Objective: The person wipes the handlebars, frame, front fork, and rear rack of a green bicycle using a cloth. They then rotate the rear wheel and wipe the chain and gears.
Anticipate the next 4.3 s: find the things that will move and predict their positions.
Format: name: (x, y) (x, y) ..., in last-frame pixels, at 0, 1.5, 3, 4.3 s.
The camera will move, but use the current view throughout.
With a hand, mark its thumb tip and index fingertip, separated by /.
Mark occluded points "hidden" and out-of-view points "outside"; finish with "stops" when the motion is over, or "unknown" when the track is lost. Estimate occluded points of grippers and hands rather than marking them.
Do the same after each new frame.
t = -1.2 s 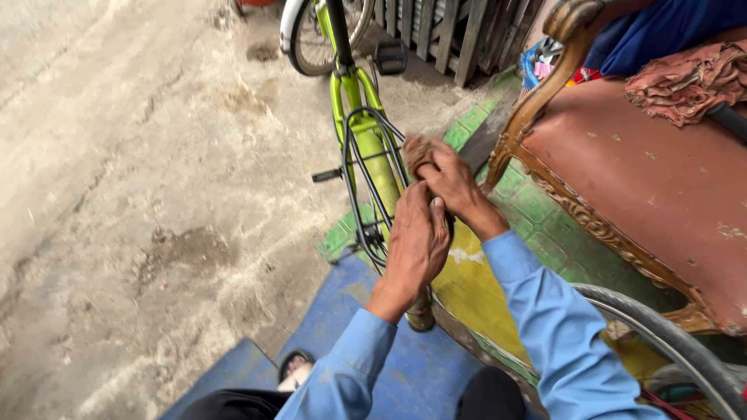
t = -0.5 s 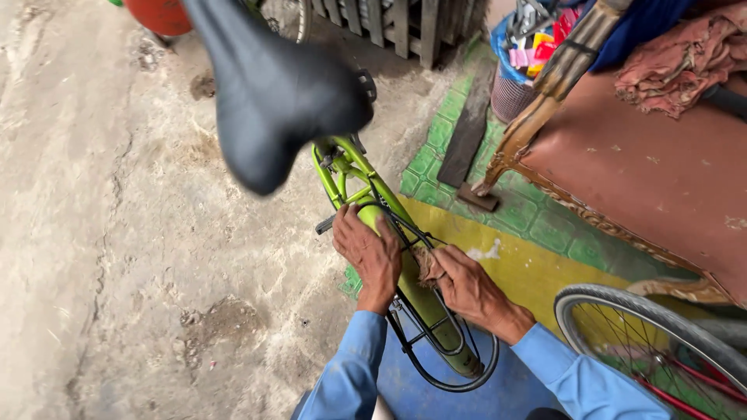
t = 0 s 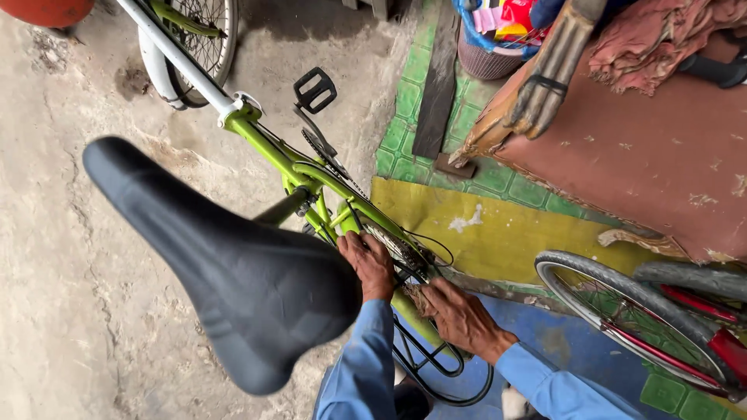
small brown cloth: (419, 299) (367, 210) (420, 255) (403, 222)
left hand: (370, 238)/(362, 238) (370, 252)/(352, 247) stops
right hand: (436, 308)/(424, 289) (357, 205)/(353, 195) (420, 259)/(413, 256) (395, 217)/(389, 209)

